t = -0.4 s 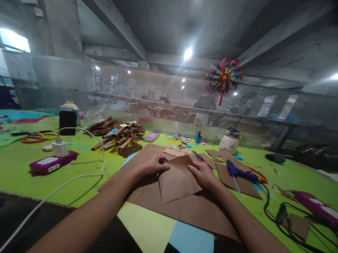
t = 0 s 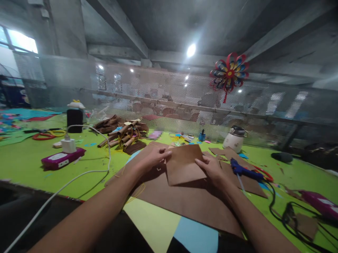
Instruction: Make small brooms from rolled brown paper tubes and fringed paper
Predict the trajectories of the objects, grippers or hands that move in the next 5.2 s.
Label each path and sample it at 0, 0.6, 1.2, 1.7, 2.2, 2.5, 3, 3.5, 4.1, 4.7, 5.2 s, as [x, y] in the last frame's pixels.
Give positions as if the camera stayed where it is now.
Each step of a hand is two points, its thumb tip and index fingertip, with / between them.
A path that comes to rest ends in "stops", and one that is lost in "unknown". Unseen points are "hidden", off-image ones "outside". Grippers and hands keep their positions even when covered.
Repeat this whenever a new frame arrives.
small brown paper sheet: [185, 165] [190, 173] [191, 170] [189, 170] [193, 174] stops
folded brown paper bundle: hidden hidden hidden [142, 129] [170, 142] [174, 139] [175, 139] [194, 157] [165, 153] [152, 162] [173, 183]
yellow string: [136, 193] [136, 193] [136, 193] [134, 184] [167, 165] [170, 172] [175, 183] [178, 192] [194, 164] [189, 171] [206, 193]
left hand: [172, 154]/[170, 157] [141, 145]/[138, 143] [139, 147]/[136, 145] [147, 135]/[143, 136] [171, 136]/[175, 138] [178, 136]/[179, 138] [187, 143]/[180, 139] [183, 169]/[196, 152] [167, 160]/[166, 160] [149, 170]/[151, 166] [173, 185]/[172, 184]
right hand: [196, 160]/[193, 159] [200, 167]/[199, 163] [202, 167]/[200, 159] [202, 162]/[203, 155] [181, 152]/[177, 151] [172, 155]/[171, 145] [176, 154]/[177, 149] [196, 165]/[193, 163] [224, 175]/[219, 178] [222, 176]/[224, 182] unknown

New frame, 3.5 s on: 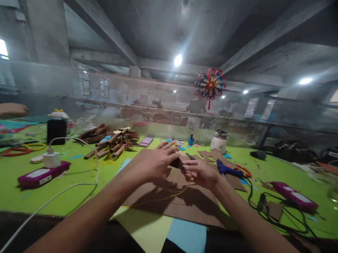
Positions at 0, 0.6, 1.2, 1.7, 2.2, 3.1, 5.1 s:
folded brown paper bundle: [182, 162] [157, 161] [144, 170] [165, 190] [168, 190] [177, 185] [168, 206]
yellow string: [169, 195] [182, 168] [178, 176] [194, 194] [122, 186] [128, 186] [121, 239]
left hand: [173, 174]/[184, 158] [158, 167]/[157, 168] [141, 179]/[143, 175] [165, 191]/[164, 191] [168, 191]/[171, 191] [179, 190]/[181, 183] unknown
right hand: [185, 169]/[182, 168] [209, 176]/[206, 180] [208, 177]/[210, 183] unknown

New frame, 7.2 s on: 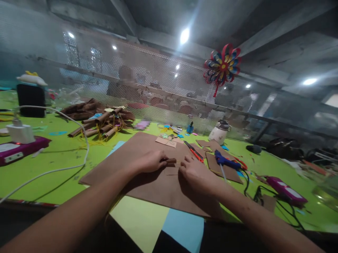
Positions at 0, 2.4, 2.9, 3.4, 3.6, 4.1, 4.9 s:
blue hot glue gun: [225, 161] [219, 157] [209, 147] [197, 160] stops
right hand: [183, 175]/[182, 176] [219, 158]/[220, 156] [215, 150]/[203, 156] [200, 163]/[197, 176] [200, 165]/[199, 179] [198, 165]/[192, 172] [198, 165]/[191, 171]

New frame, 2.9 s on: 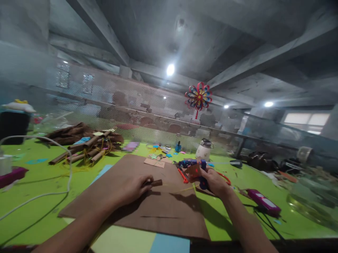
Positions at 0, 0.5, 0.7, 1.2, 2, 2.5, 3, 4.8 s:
blue hot glue gun: [193, 165] [183, 178] [182, 180] [182, 180] [182, 180] [183, 178] [182, 179] [184, 176]
right hand: [199, 167]/[190, 174] [187, 181]/[185, 195] [187, 183]/[188, 198] [185, 183]/[181, 192] [185, 183]/[180, 191] [186, 182]/[180, 189] [185, 183]/[178, 187] [189, 179]/[190, 195]

